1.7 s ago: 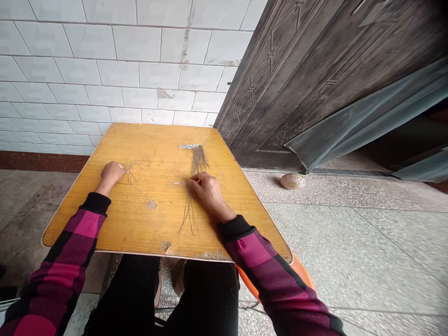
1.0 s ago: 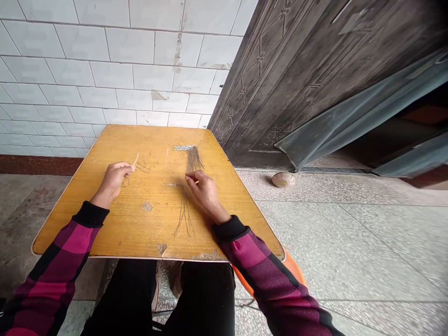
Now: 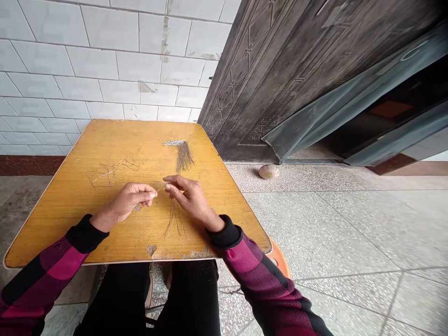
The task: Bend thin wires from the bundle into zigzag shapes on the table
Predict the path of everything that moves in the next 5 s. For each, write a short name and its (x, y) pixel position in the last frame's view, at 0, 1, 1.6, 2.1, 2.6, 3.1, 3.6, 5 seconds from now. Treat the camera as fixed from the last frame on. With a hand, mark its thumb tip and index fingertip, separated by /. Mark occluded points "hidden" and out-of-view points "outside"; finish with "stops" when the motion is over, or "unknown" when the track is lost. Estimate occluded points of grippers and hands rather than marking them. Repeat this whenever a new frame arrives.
thin silver wire: (160, 189) (159, 201) (165, 193) (160, 195) (158, 196) (159, 195) (158, 196) (156, 185)
left hand: (156, 195)/(156, 199) (156, 203)/(156, 206) (147, 192)/(143, 196) (153, 197)/(157, 197) (152, 195)/(156, 200) (150, 194)/(149, 203) (150, 195)/(148, 205) (150, 188)/(149, 193)
right hand: (166, 186)/(163, 184) (159, 201)/(161, 207) (167, 191)/(165, 198) (163, 193)/(161, 201) (160, 198)/(159, 197) (166, 193)/(165, 195) (166, 196)/(160, 196) (164, 192)/(164, 186)

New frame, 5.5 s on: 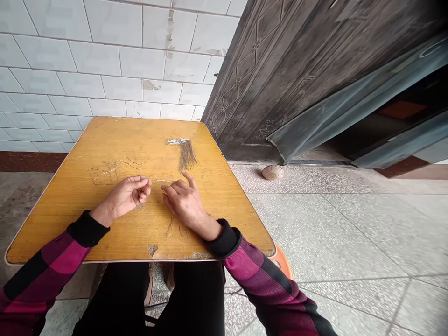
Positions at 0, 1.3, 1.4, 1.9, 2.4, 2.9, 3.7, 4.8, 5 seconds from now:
thin silver wire: (155, 181) (154, 177) (155, 177) (151, 178) (149, 176) (156, 198) (165, 204) (167, 217) (170, 224)
left hand: (149, 182)/(148, 184) (144, 179)/(141, 179) (145, 179)/(141, 179) (135, 174)/(135, 173) (128, 172)/(127, 170) (143, 187)/(139, 189) (151, 187)/(148, 191) (155, 195)/(157, 201) (154, 194)/(157, 201)
right hand: (165, 192)/(161, 190) (173, 188)/(163, 180) (174, 188)/(164, 181) (170, 192)/(163, 188) (173, 189)/(169, 190) (191, 198)/(192, 204) (161, 197)/(159, 199) (162, 191)/(162, 195) (164, 191)/(162, 194)

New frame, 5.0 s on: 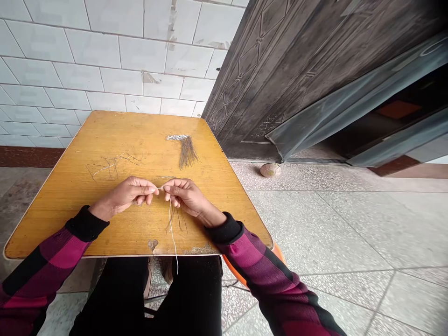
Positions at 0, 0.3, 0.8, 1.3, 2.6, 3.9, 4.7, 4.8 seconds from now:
thin silver wire: (171, 219) (172, 210) (173, 207) (165, 212) (166, 223) (161, 213) (153, 211) (150, 210)
left hand: (155, 190)/(158, 196) (152, 186)/(151, 193) (149, 181)/(148, 189) (152, 187)/(150, 195) (154, 189)/(150, 196) (146, 179)/(141, 185) (141, 177)/(136, 182) (147, 182)/(143, 187)
right hand: (165, 187)/(163, 190) (166, 184)/(167, 188) (168, 182)/(170, 186) (161, 187)/(163, 192) (160, 200)/(152, 199) (157, 206)/(152, 203) (158, 233)/(157, 226) (163, 242)/(163, 235)

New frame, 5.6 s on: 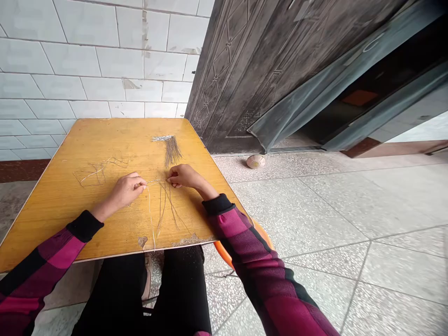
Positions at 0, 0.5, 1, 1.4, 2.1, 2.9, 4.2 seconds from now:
thin silver wire: (150, 211) (159, 206) hidden hidden hidden hidden hidden
small bunch of thin wires: (165, 199) (167, 199) (165, 199) (165, 198) (159, 179) (150, 175) (157, 191)
left hand: (144, 186)/(146, 189) (155, 182)/(156, 181) (159, 179)/(156, 180) (155, 183)/(154, 185) (158, 176)/(158, 176) (141, 175)/(138, 178) (156, 196)/(159, 204)
right hand: (169, 182)/(170, 181) (170, 181)/(170, 184) (165, 181)/(164, 180) (163, 181)/(165, 180) (163, 182)/(157, 184) (162, 180)/(156, 173) (160, 189)/(150, 183)

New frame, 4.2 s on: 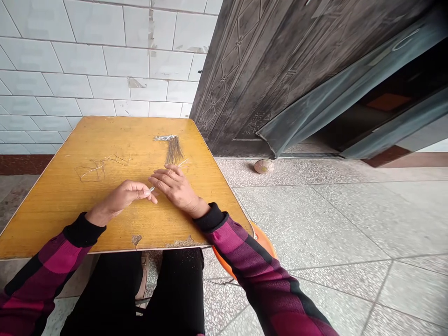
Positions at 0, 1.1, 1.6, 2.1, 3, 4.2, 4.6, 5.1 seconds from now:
small bunch of thin wires: (153, 189) (137, 179) (156, 151) hidden hidden hidden hidden hidden
thin silver wire: hidden hidden hidden hidden hidden (131, 166) (149, 173) (148, 176)
left hand: (152, 193)/(154, 201) (123, 163)/(124, 169) (121, 163)/(119, 163) (124, 168)/(124, 166) (77, 154)/(76, 151) (127, 169)/(132, 168) (143, 180)/(148, 180) (147, 178)/(148, 183)
right hand: (157, 187)/(147, 181) (155, 196)/(155, 203) (160, 163)/(158, 163) unknown

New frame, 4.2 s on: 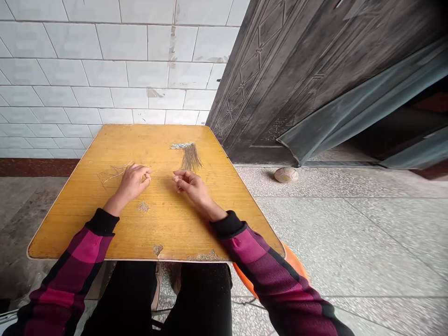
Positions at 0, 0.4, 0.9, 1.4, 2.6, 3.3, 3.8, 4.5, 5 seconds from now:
thin silver wire: (151, 175) (170, 183) (171, 185) (174, 193) (167, 193) (162, 185) (164, 183) (155, 176) (140, 178)
left hand: (147, 177)/(152, 176) (164, 189)/(169, 189) (170, 188)/(170, 193) (170, 197)/(176, 196) (164, 192)/(165, 199) (158, 184)/(158, 187) (156, 184)/(156, 189) (132, 173)/(132, 177) (119, 167)/(114, 173)
right hand: (174, 180)/(174, 175) (174, 179)/(174, 182) (175, 180)/(175, 182) (171, 189)/(172, 190) (170, 196)/(171, 199) (173, 189)/(163, 186) (179, 186)/(169, 183) (182, 184)/(177, 186) (183, 186)/(183, 191)

